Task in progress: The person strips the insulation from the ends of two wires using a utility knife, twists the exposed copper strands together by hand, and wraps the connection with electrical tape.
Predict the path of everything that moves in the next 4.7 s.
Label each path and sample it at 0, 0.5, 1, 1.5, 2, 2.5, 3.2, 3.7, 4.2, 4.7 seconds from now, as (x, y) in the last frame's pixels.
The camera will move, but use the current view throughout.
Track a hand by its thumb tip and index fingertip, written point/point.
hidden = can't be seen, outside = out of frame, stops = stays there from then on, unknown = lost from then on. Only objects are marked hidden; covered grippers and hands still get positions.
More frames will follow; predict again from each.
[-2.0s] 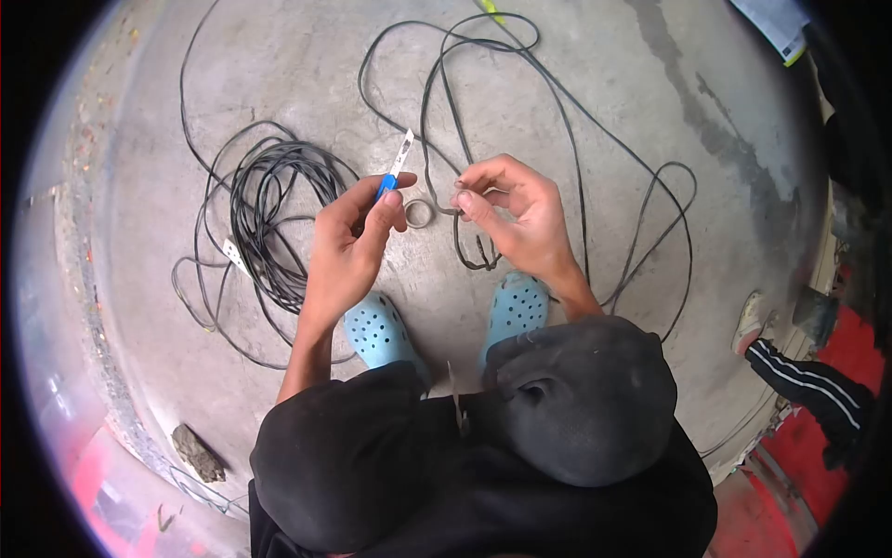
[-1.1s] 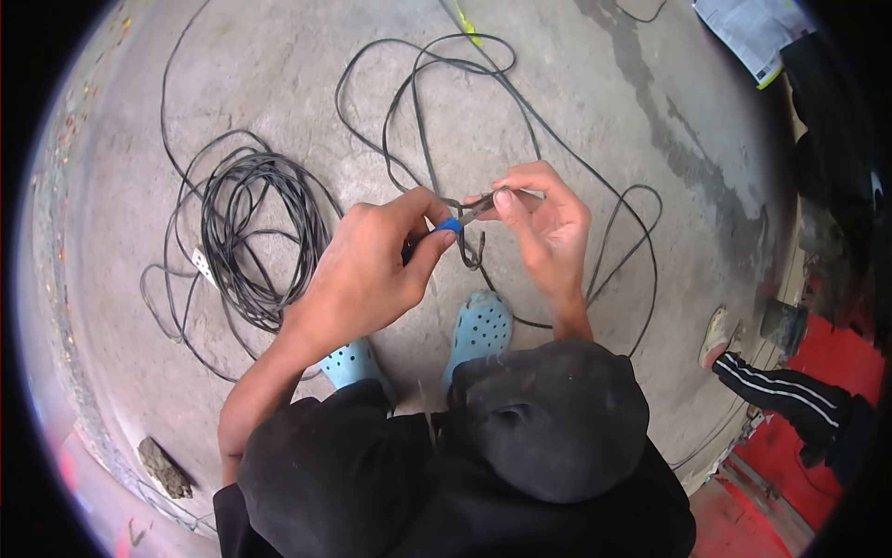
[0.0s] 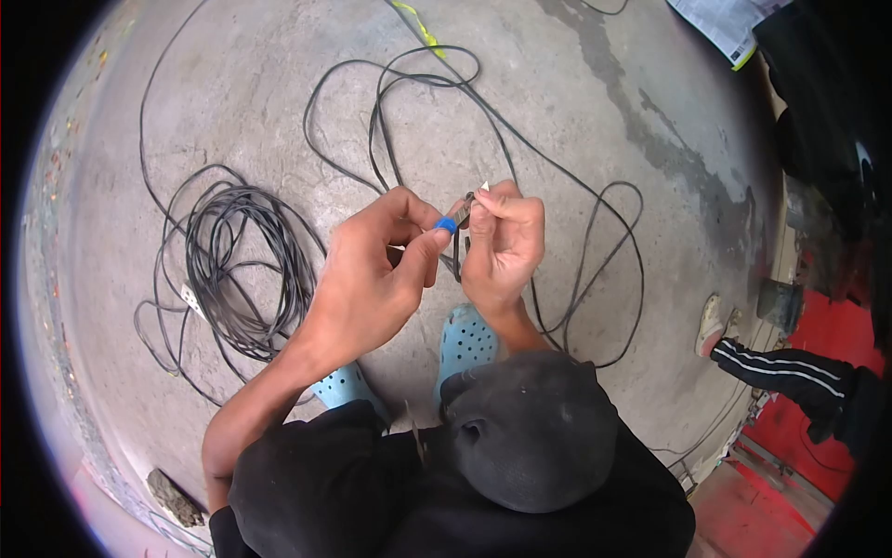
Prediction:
blue utility knife: (446, 226) (439, 241) (440, 241) (441, 252) (428, 262) (299, 225) (363, 233) (325, 227) (330, 231) (304, 233)
black electrical cable: (466, 209) (469, 220) (454, 249) (461, 263) (455, 237) (566, 259) (397, 266) (373, 262) (371, 273) (366, 301)
left hand: (439, 235)/(432, 240) (428, 264)/(433, 278) (422, 252)/(437, 285) (417, 256)/(432, 298) (402, 271)/(414, 309) (290, 240)/(307, 261) (393, 263)/(393, 265) (353, 254)/(366, 262) (351, 257)/(370, 272) (353, 256)/(364, 272)
right hand: (468, 207)/(478, 200) (476, 207)/(486, 201) (459, 219)/(467, 211) (466, 231)/(473, 224) (463, 235)/(469, 226) (575, 206)/(585, 198) (432, 216)/(426, 206) (472, 189)/(483, 172) (383, 267)/(379, 248) (383, 302)/(375, 283)

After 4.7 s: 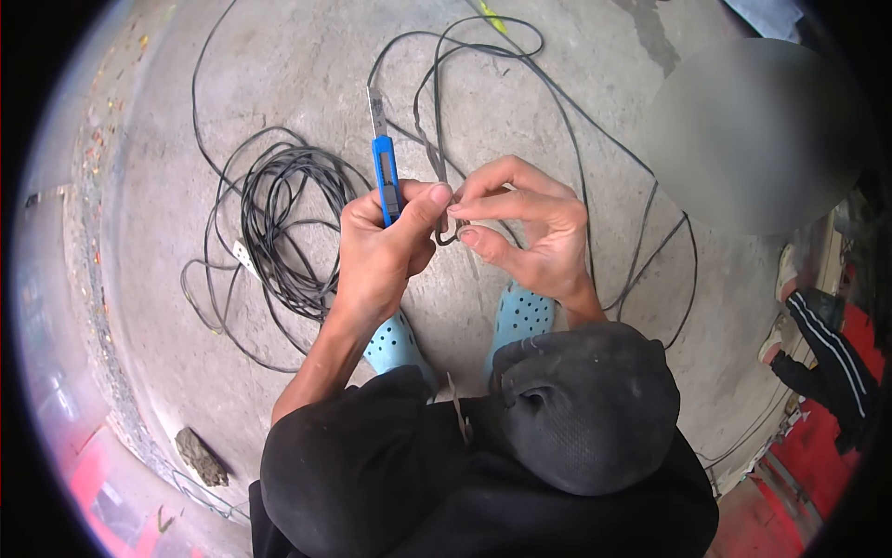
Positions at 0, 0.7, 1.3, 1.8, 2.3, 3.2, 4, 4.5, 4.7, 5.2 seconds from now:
blue utility knife: (385, 165) (365, 161) (363, 166) (385, 167) (399, 165) (408, 166) (396, 162) (368, 156) (407, 168) (456, 205)
black electrical cable: (445, 234) (428, 232) (437, 244) (462, 234) (462, 229) (464, 224) (464, 206) (456, 206) (484, 187) (486, 166)
left hand: (435, 189)/(443, 208) (398, 172)/(425, 187) (392, 167)/(420, 178) (435, 195)/(435, 185) (447, 203)/(446, 203) (455, 199)/(456, 204) (449, 202)/(439, 202) (410, 175)/(416, 183) (401, 189)/(424, 202) (445, 221)/(459, 234)
right hand: (463, 237)/(459, 213) (447, 235)/(449, 210) (454, 227)/(448, 179) (461, 220)/(466, 196) (460, 215)/(468, 210) (468, 192)/(466, 218) (497, 182)/(479, 209) (485, 175)/(478, 213) (519, 159)/(507, 189) (504, 169)/(504, 188)

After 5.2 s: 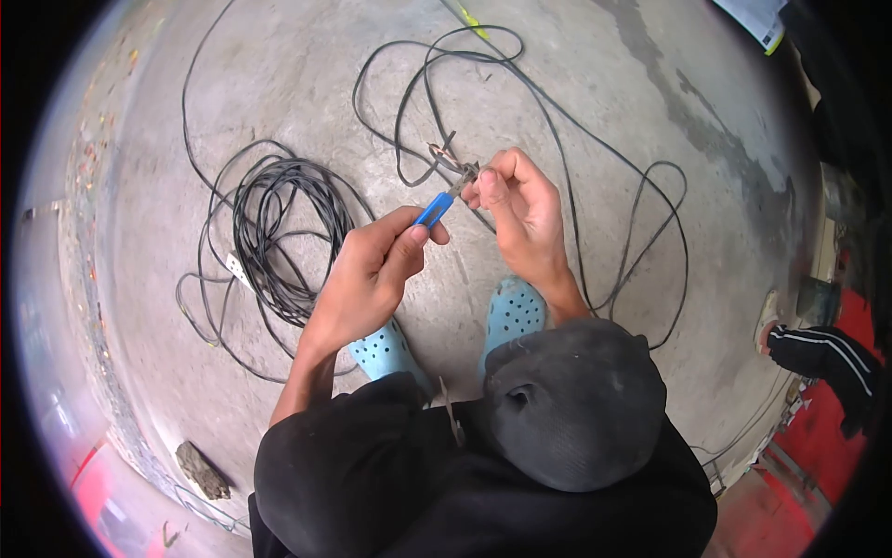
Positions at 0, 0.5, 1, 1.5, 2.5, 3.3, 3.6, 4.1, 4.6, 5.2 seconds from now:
blue utility knife: (436, 209) (435, 208) (436, 207) (431, 239) (335, 199) (409, 181) (406, 199) (396, 190) (390, 187) (373, 186)
black electrical cable: (464, 170) (449, 181) (446, 183) (455, 218) (517, 204) (445, 236) (447, 247) (442, 245) (448, 229) (431, 220)
left hand: (425, 225)/(440, 238) (422, 224)/(436, 248) (423, 223)/(434, 252) (413, 254)/(420, 283) (325, 212)/(343, 233) (413, 192)/(436, 212) (424, 215)/(433, 227) (409, 209)/(425, 233) (393, 200)/(426, 218) (364, 177)/(390, 179)
right hand: (481, 172)/(482, 190) (465, 191)/(476, 205) (464, 196)/(478, 207) (472, 227)/(484, 235) (538, 203)/(537, 219) (465, 252)/(479, 258) (507, 175)/(514, 150) (457, 215)/(449, 205) (473, 208)/(467, 206) (406, 279)/(427, 213)

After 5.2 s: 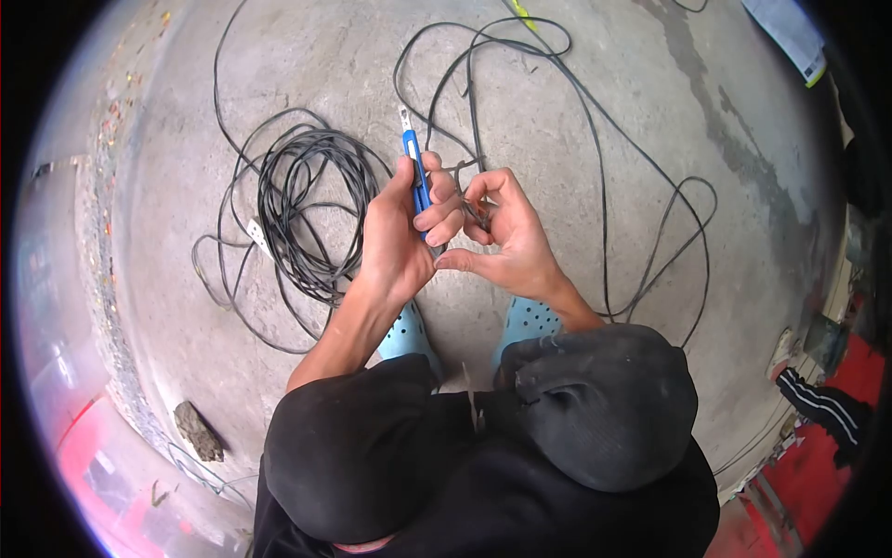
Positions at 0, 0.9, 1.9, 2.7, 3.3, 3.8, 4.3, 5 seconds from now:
blue utility knife: (415, 167) (379, 151) (457, 190) (415, 173) (422, 176) (413, 173) (409, 174) (423, 173)
black electrical cable: (471, 209) (501, 180) (496, 229) (465, 206) (465, 206) (467, 203) (464, 202) (473, 200)
left hand: (406, 157)/(433, 162) (379, 152)/(409, 156) (479, 209)/(485, 212) (439, 184)/(453, 183) (449, 187)/(467, 194) (448, 182)/(461, 190) (444, 182)/(462, 193) (449, 179)/(470, 190)
right hand: (439, 266)/(467, 201) (513, 196)/(510, 176) (496, 206)/(497, 183) (479, 223)/(477, 215) (471, 228)/(471, 231) (486, 220)/(484, 209) (476, 219)/(472, 218) (492, 213)/(474, 210)

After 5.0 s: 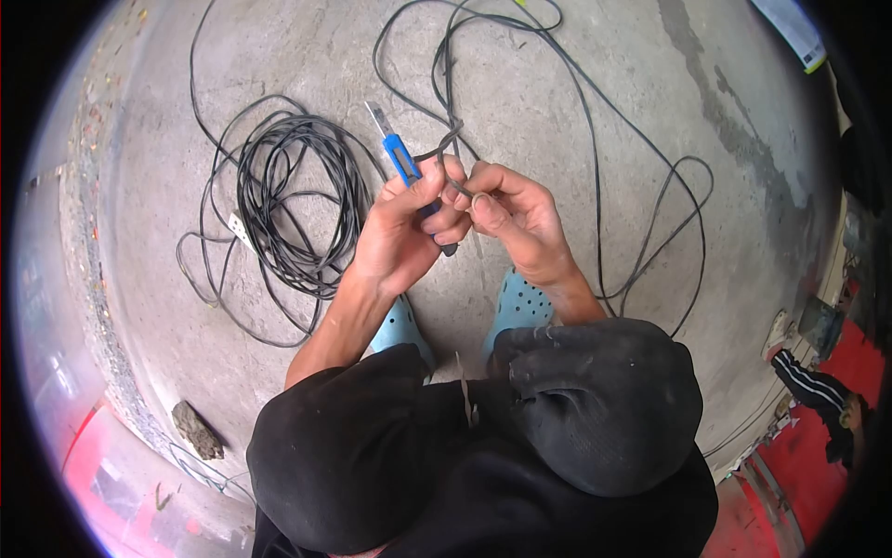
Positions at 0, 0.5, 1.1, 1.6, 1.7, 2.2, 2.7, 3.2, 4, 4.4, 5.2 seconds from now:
blue utility knife: (401, 159) (393, 164) (416, 164) (441, 191) (447, 191) (464, 194) (457, 236) (438, 273) (433, 277) (427, 282) (465, 261)
black electrical cable: (457, 187) (462, 190) (493, 159) (484, 160) (483, 158) (483, 168) (479, 224) (466, 262) (469, 265) (484, 270) (478, 262)
left hand: (430, 165)/(454, 176) (453, 181)/(449, 191) (416, 187)/(435, 164) (419, 208)/(438, 198) (424, 205)/(441, 194) (446, 210)/(455, 198) (444, 243)/(448, 263) (428, 276)/(432, 295) (421, 278)/(421, 296) (416, 280)/(416, 299) (455, 269)/(456, 288)
right hand: (479, 201)/(459, 197) (470, 202)/(480, 207) (504, 177)/(501, 173) (493, 189)/(495, 186) (494, 190)/(499, 186) (481, 201)/(487, 204) (484, 240)/(489, 251) (477, 272)/(501, 292) (480, 270)/(509, 297) (497, 277)/(523, 302) (474, 285)/(491, 308)

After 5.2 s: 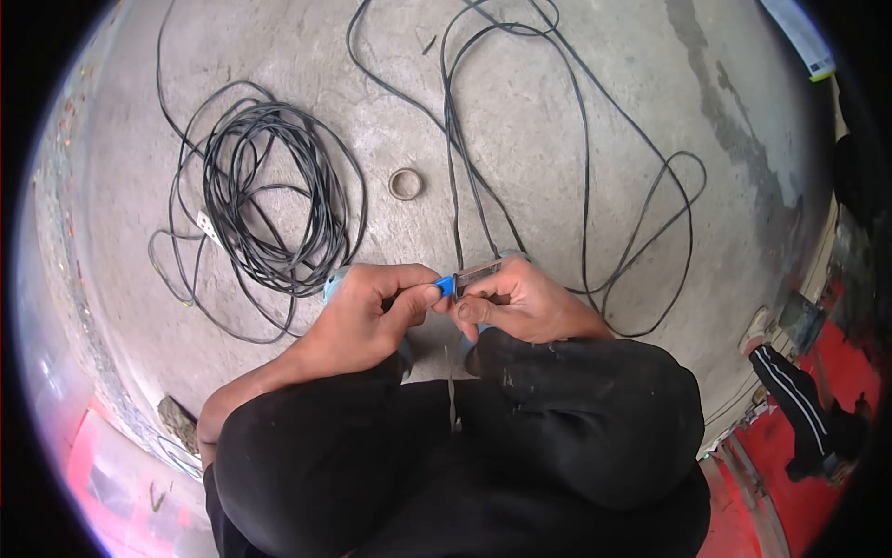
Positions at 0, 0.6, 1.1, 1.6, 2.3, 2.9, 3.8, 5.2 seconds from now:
blue utility knife: (445, 286) (394, 299) (365, 314) (261, 279) (318, 185) (279, 288) stops
black electrical cable: (459, 283) (420, 299) (400, 311) (423, 292) (424, 224) (446, 241) (456, 183) (415, 204)
left hand: (433, 292)/(435, 311) (400, 301)/(403, 323) (368, 311)/(370, 343) (260, 286)/(275, 316) (346, 178)/(342, 163) (434, 267)/(436, 265) (433, 203)/(435, 182) (384, 180)/(408, 190)
right hand: (454, 312)/(472, 330) (425, 321)/(427, 320) (408, 328)/(438, 338) (428, 309)/(446, 334) (428, 236)/(415, 249) (461, 205)/(445, 182) (491, 200)/(481, 167) (468, 190)/(452, 188)

